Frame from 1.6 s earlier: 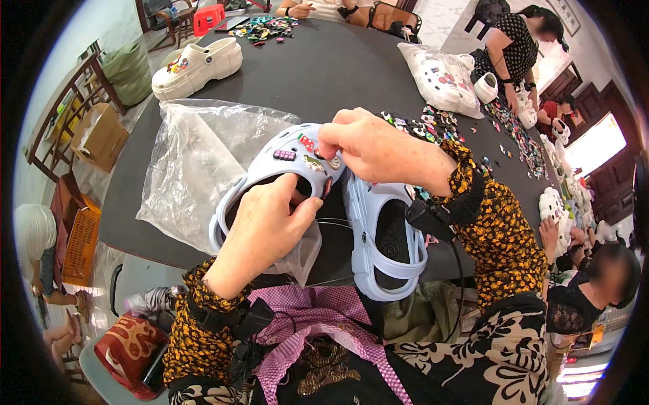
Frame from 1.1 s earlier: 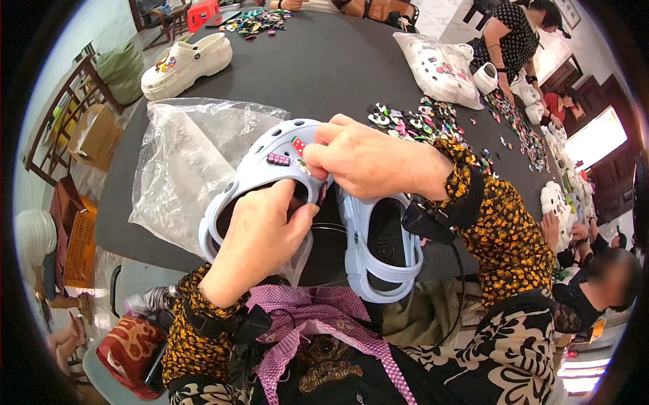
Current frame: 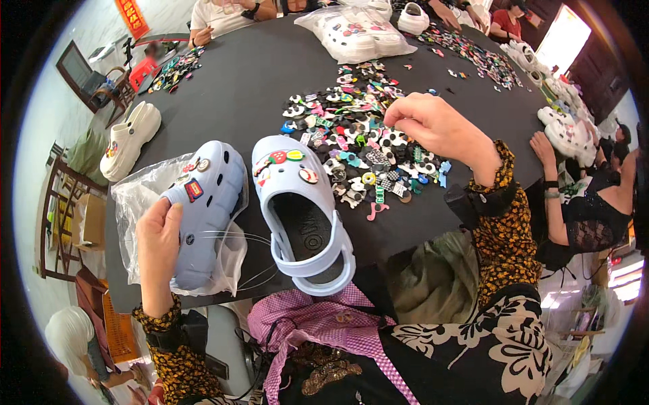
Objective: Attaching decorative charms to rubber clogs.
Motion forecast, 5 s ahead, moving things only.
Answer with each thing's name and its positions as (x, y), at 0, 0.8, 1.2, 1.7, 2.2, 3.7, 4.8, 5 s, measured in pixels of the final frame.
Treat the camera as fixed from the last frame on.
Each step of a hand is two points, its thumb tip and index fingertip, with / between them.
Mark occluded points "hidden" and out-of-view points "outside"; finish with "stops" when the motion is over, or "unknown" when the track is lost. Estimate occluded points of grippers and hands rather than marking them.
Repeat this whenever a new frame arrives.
light blue clog with strawberry and baseball charms: (300, 211) (304, 207) (299, 206) (277, 218) (278, 219) (295, 216) (291, 220) (290, 220)
small white shoe charm: hidden hidden hidden hidden (363, 133) (309, 176) (298, 181) (296, 181)
left hand: (176, 206)/(179, 203) (320, 239)/(303, 215) (322, 259)/(308, 254) (264, 267)/(256, 242) (277, 208)/(283, 218) (301, 220)/(292, 224) (303, 216)/(297, 221) (302, 215)/(294, 223)
right hand: (398, 123)/(392, 121) (378, 135)/(372, 131) (374, 136)/(370, 131) (379, 123)/(375, 122) (366, 127)/(362, 125) (323, 179)/(314, 170) (313, 179)/(308, 176) (312, 182)/(306, 177)

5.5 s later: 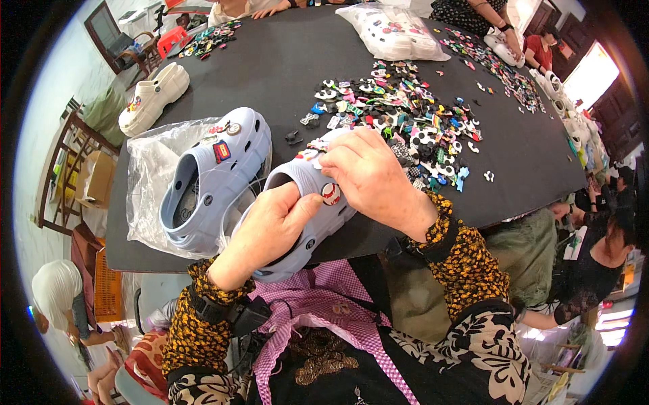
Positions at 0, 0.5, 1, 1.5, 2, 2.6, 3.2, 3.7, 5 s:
left hand: (316, 199)/(302, 210) (315, 197)/(304, 209) (319, 196)/(304, 210) (324, 202)/(302, 216) (319, 197)/(313, 207) (320, 196)/(315, 205) (325, 203)/(307, 217) (332, 196)/(316, 208) (184, 206)/(180, 187)
right hand: (332, 169)/(327, 162) (334, 173)/(326, 164) (344, 178)/(324, 169) (352, 179)/(321, 176) (338, 166)/(329, 158) (338, 164)/(333, 158) (347, 182)/(323, 175) (347, 178)/(326, 172) (301, 175)/(313, 165)

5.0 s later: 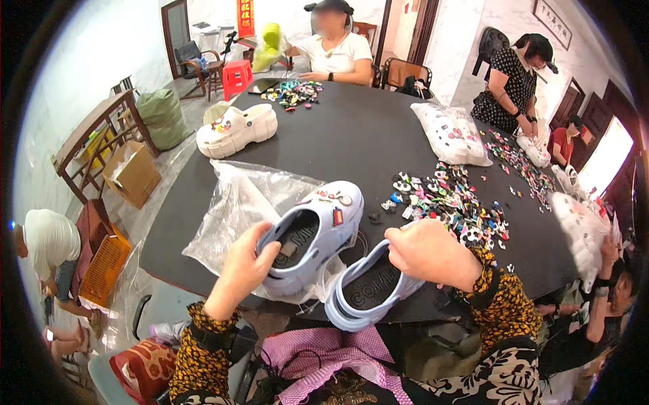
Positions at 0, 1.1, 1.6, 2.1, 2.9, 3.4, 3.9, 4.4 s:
light blue clog with purple block charm: (309, 235) (314, 233) (319, 237) (364, 229) (372, 254) stops
light blue clog with strawberry and baseball charms: (383, 278) (365, 254) (376, 256) (414, 222) (419, 242) stops
left hand: (272, 246)/(268, 227) (285, 259)/(282, 232) (267, 268)/(264, 252) (252, 268)/(252, 251) (231, 256)/(230, 242) (241, 256)/(242, 241) (254, 262)/(254, 248) (261, 271)/(261, 257)
right hand: (394, 250)/(403, 244) (358, 235)/(335, 226) (371, 235)/(365, 230) (414, 212)/(402, 210) (418, 237)/(408, 237) (418, 237)/(407, 236) stops

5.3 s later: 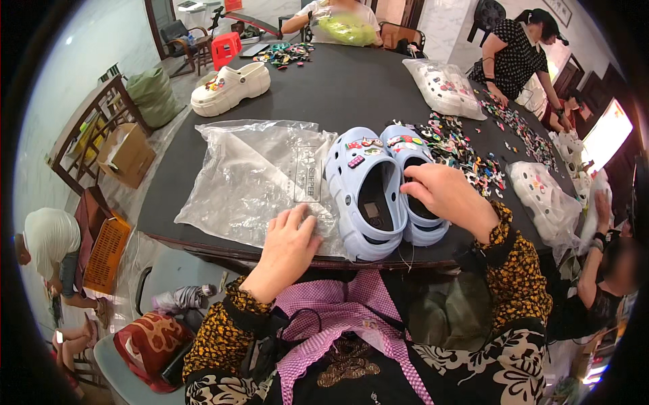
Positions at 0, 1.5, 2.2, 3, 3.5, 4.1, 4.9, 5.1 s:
light blue clog with purple block charm: (365, 190) (416, 190) (416, 204) (399, 234) (387, 245) (379, 238) (368, 240) (362, 240)
light blue clog with strawberry and baseball charms: (416, 182) (449, 155) (448, 163) (423, 175) (410, 192) (406, 180) (398, 178) (396, 178)
clear plastic bag: (266, 184) (266, 184) (265, 179) (300, 142) (308, 149) (303, 153) (294, 155) (289, 153)
left hand: (316, 240)/(314, 217) (317, 219)/(308, 198) (329, 212)/(316, 207) (322, 189)/(328, 179) (310, 191)/(316, 180) (329, 203)/(328, 196) (347, 217)/(348, 189) (352, 195)/(348, 166)
right hand: (406, 189)/(412, 180) (448, 172)/(455, 169) (448, 188)/(454, 183) (430, 216)/(435, 204) (416, 225)/(419, 214) (403, 214)/(407, 203) (386, 217)/(388, 204) (384, 220)/(388, 209)

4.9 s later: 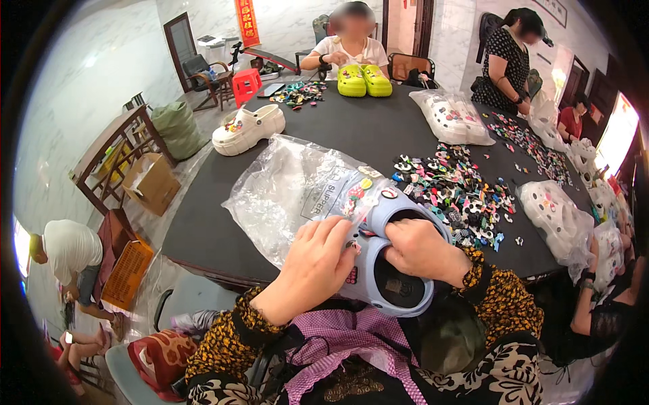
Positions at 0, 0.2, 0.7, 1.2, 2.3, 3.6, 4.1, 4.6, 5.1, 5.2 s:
light blue clog with purple block charm: (370, 271) (364, 271) (356, 281) (358, 266) (362, 246) (363, 237) (358, 240) (357, 242) (347, 216) (350, 211)
light blue clog with strawberry and baseball charms: (398, 213) (396, 213) (403, 221) (393, 207) (402, 198) (396, 197) (391, 201) (385, 199) (382, 181) (384, 183)
clear plastic bag: (302, 194) (298, 193) (288, 190) (318, 186) (346, 180) (340, 192) (339, 187) (328, 187) (326, 181) (331, 179)
left hand: (348, 250)/(347, 225) (353, 230)/(349, 204) (374, 215)/(377, 208) (356, 239)/(364, 210) (300, 230)/(301, 220) (337, 259)/(328, 243) (336, 239)/(334, 221) (348, 232)/(346, 223) (372, 241)/(372, 227) (372, 235)/(370, 214)
right hand: (387, 250)/(389, 238) (386, 252)/(388, 242) (378, 259)/(379, 246) (390, 236)/(392, 228) (396, 225)/(403, 220) (394, 211)/(399, 207) (372, 222)/(381, 212) (378, 235)/(391, 220) (387, 213)/(393, 208) (387, 214)/(392, 210)

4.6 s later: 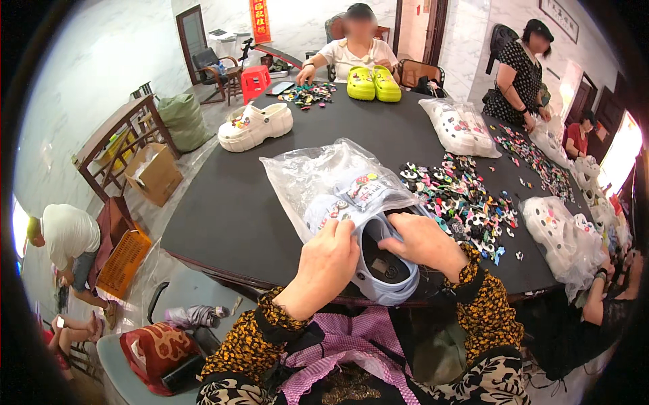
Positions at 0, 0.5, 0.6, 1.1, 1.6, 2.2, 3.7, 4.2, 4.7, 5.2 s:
light blue clog with purple block charm: (360, 248) (352, 221) (355, 216) (336, 220) (348, 243) (348, 243) (294, 106) (323, 220) (331, 220) (331, 220)
light blue clog with strawberry and baseball charms: (390, 206) (389, 188) (391, 189) (379, 192) (383, 208) (383, 208) (364, 94) (370, 191) stops
clear plastic bag: (335, 190) (334, 185) (340, 182) (328, 187) (332, 200) (327, 210) (327, 105) (345, 223) (362, 231) (358, 226)
left hand: (352, 237)/(351, 228) (376, 249)/(377, 234) (377, 242)/(376, 221) (382, 228)/(385, 222) (365, 258)/(366, 238) (360, 304)/(340, 284) (236, 5)/(252, 33) (335, 298)/(333, 289) (329, 304)/(327, 296) (273, 223)/(270, 215)
right hand: (381, 242)/(395, 227) (392, 220)/(398, 216) (392, 221)/(397, 218) (378, 228)/(385, 225) (422, 223)/(419, 208) (414, 207)/(404, 200) (466, 19)/(451, 20) (441, 191)/(435, 200) (452, 210)/(448, 208) (400, 249)/(392, 233)

